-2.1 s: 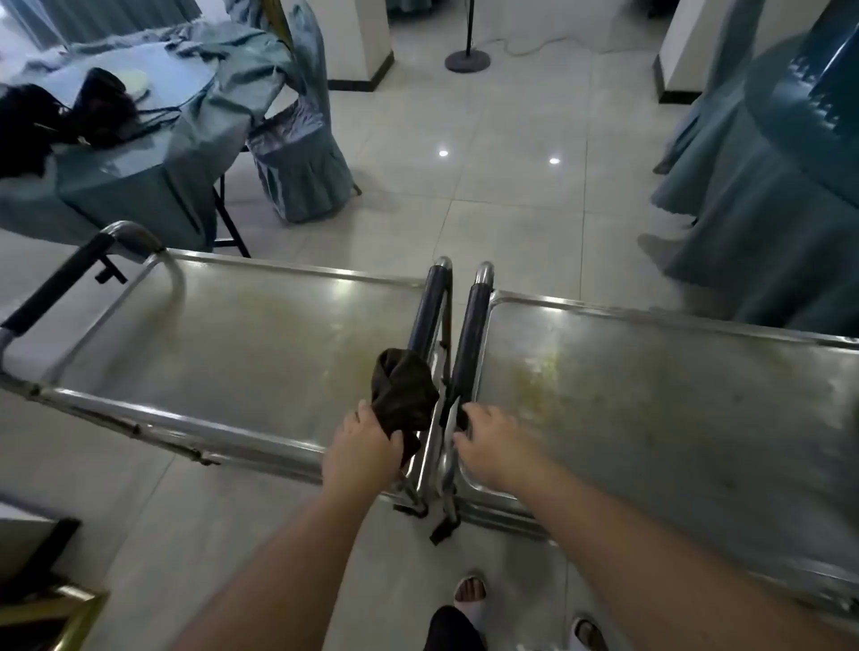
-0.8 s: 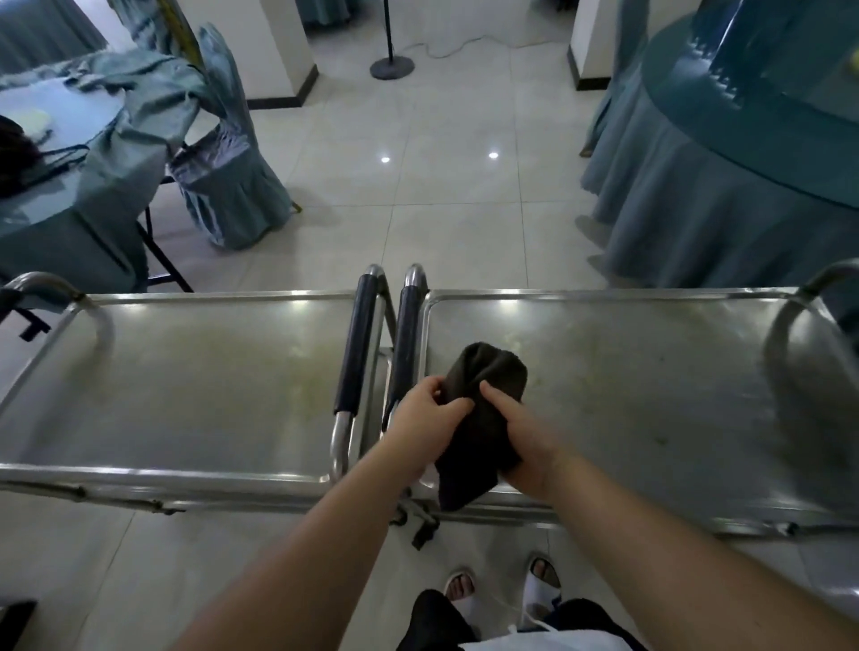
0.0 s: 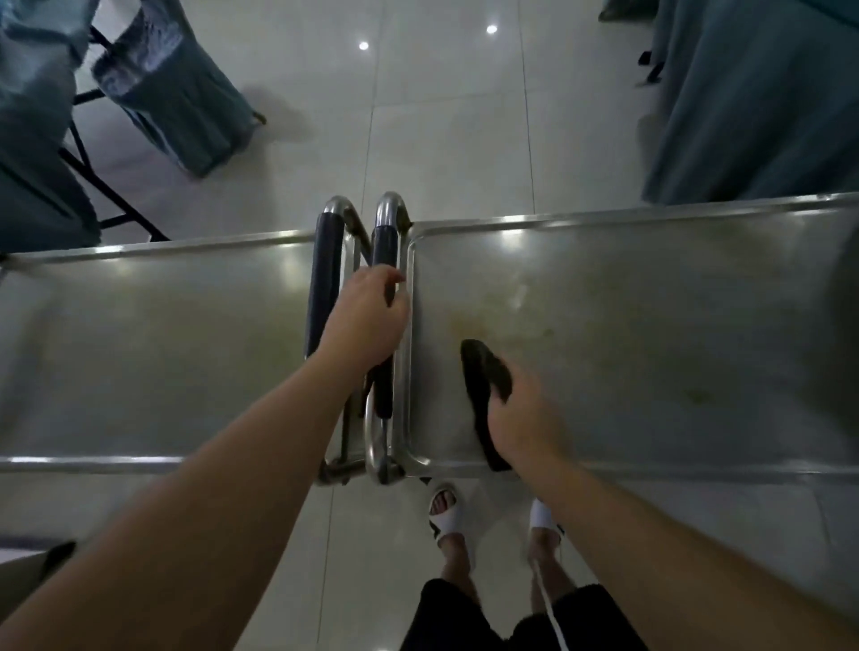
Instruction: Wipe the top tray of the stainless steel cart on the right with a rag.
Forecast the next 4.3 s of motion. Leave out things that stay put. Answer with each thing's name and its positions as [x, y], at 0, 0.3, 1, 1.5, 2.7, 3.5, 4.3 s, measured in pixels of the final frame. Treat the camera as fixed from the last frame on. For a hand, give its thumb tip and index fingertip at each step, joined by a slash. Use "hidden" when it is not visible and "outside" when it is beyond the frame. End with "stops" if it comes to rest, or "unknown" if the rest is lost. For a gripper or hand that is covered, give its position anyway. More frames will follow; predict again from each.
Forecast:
dark rag: [486, 396] [444, 435] [449, 425] [447, 266] [493, 335] [537, 419] [544, 253]
left hand: [407, 290]/[404, 277] [423, 295]/[410, 257] [410, 288]/[392, 252] stops
right hand: [492, 386]/[493, 357] [404, 493]/[400, 454] [405, 455]/[395, 425] [397, 282]/[396, 253] [462, 352]/[459, 322] [501, 444]/[497, 404] [509, 261]/[509, 234]

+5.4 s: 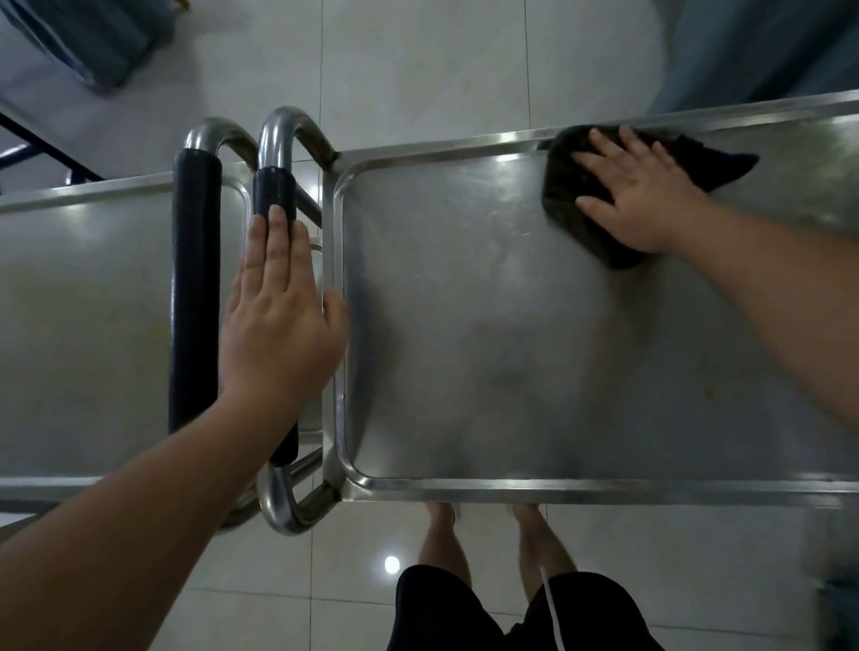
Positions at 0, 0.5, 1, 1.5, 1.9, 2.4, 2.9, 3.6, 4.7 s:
dark rag: [634, 185] [699, 461] [710, 212] [726, 306] [639, 467] [410, 454] [718, 430] [414, 377] [461, 294]
right hand: [580, 196]/[578, 154] [653, 486]/[637, 430] [656, 217]/[659, 175] [673, 316]/[677, 271] [583, 477]/[599, 427] [375, 488]/[365, 439] [645, 410]/[694, 371] [365, 407]/[354, 360] [413, 315]/[413, 269]

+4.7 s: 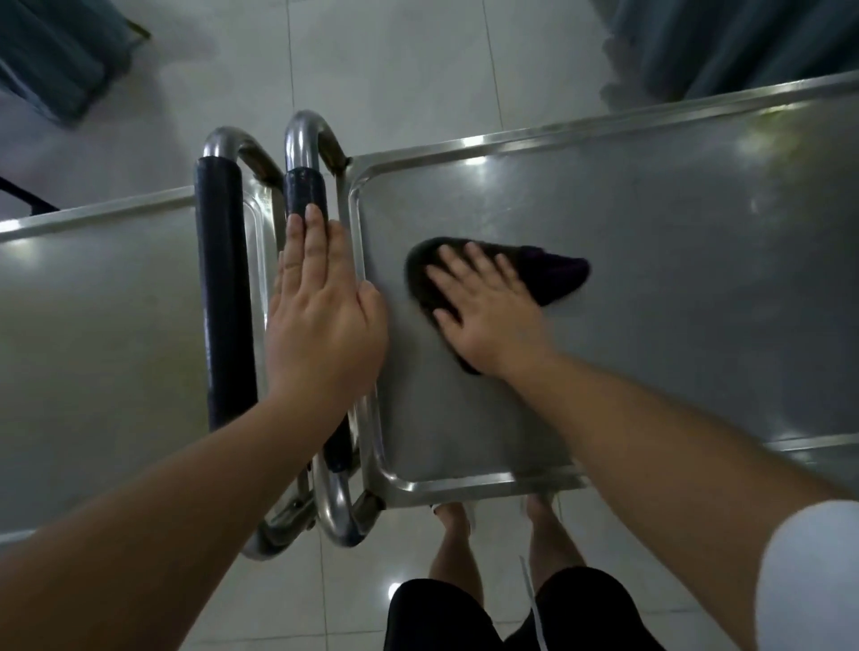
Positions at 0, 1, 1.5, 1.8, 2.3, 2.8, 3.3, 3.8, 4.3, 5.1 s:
dark rag: [486, 289] [451, 248] [639, 195] [391, 212] [688, 145] [446, 171] [442, 324] [611, 430] [631, 428] outside
left hand: [358, 276]/[320, 218] [359, 279]/[321, 220] [360, 285]/[323, 224] [358, 285]/[319, 226] [359, 285]/[326, 226] [359, 284]/[323, 224] [359, 274]/[322, 217] [376, 276]/[350, 212] [426, 329]/[417, 296] [692, 321]/[657, 284]
right hand: [440, 313]/[434, 268] [411, 285]/[398, 246] [576, 166]/[615, 142] [323, 248]/[320, 213] [628, 125]/[654, 94] [380, 186]/[390, 147] [374, 379]/[369, 324] [558, 441]/[557, 393] [565, 437]/[564, 375] outside

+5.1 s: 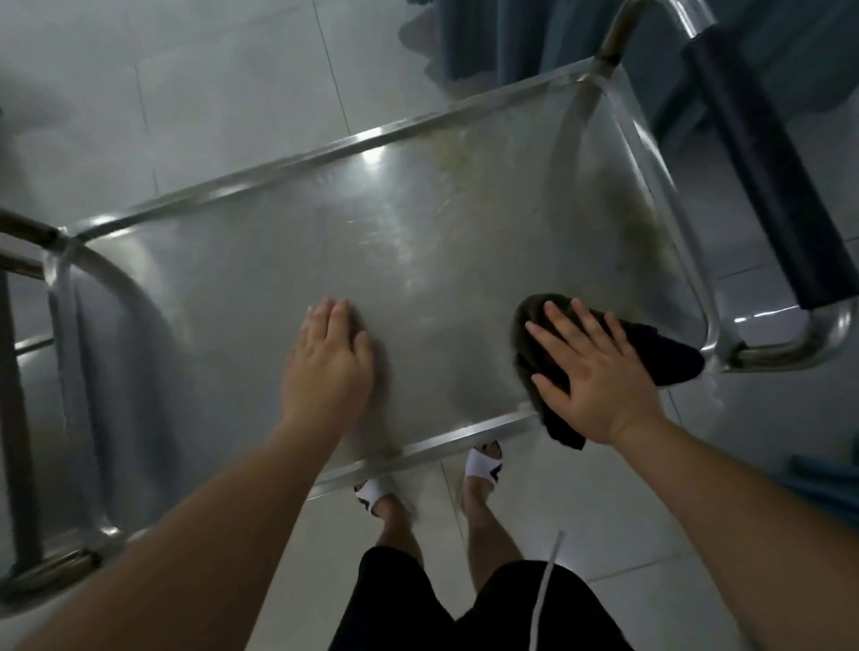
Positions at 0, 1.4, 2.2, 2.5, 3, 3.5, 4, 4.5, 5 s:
dark rag: [593, 360] [638, 251] [615, 156] [510, 196] [410, 174] [506, 156] [304, 194] [577, 102] [664, 263]
left hand: [357, 335]/[336, 305] [324, 337]/[288, 302] stops
right hand: [538, 374]/[534, 323] [586, 227]/[623, 197] [561, 152]/[577, 120] [464, 170]/[498, 140] [366, 199]/[355, 159] [456, 129]/[498, 100] [260, 220]/[246, 182] [522, 94]/[539, 57] [628, 255]/[658, 213]

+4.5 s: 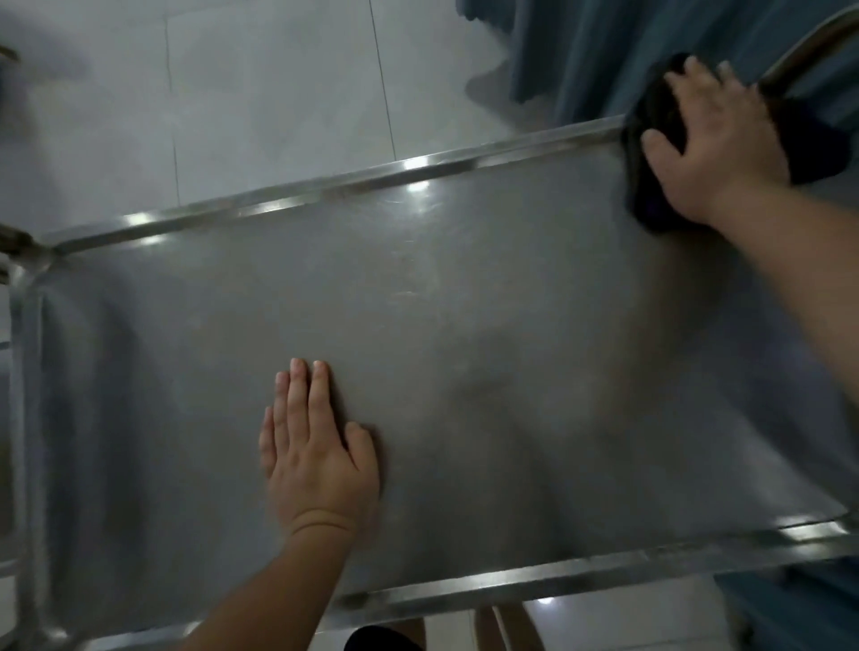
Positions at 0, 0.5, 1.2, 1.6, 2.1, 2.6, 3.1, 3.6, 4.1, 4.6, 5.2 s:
dark rag: [722, 148] [821, 388] [722, 196] [721, 317] [670, 368] [585, 235] [554, 523] [526, 474] [441, 220] [425, 514] [371, 317]
left hand: [348, 423]/[309, 366] [350, 424]/[311, 366] [348, 422]/[309, 365] [349, 425]/[311, 366] [349, 422]/[309, 365] [349, 422]/[308, 363] [348, 421]/[310, 362] [245, 394]/[217, 342] [247, 395]/[216, 340] stops
right hand: [648, 129]/[674, 79] [770, 368]/[816, 314] [649, 191]/[674, 131] [647, 325]/[661, 264] [602, 390]/[600, 325] [514, 251]/[524, 190] [495, 549]/[489, 477] [469, 492]/[466, 421] [373, 217]/[398, 163] [377, 555]/[363, 477] [311, 327]/[326, 266]

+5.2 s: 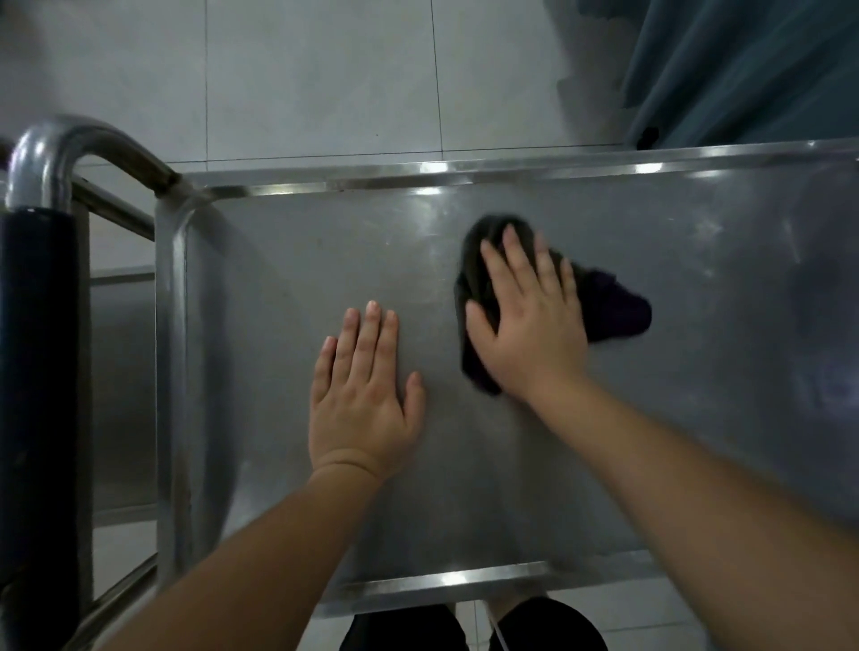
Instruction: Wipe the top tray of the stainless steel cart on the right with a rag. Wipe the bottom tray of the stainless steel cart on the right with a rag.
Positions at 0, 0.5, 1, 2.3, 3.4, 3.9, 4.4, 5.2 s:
dark rag: [537, 302] [534, 417] [644, 349] outside outside outside [366, 595] [329, 469]
left hand: [406, 369]/[377, 312] [406, 372]/[377, 312] [406, 372]/[379, 312] outside outside outside [273, 617]/[261, 579] [270, 512]/[277, 515]
right hand: [474, 304]/[490, 246] [484, 449]/[465, 389] [564, 338]/[618, 286] outside outside outside [341, 608]/[350, 555] [277, 493]/[268, 463]

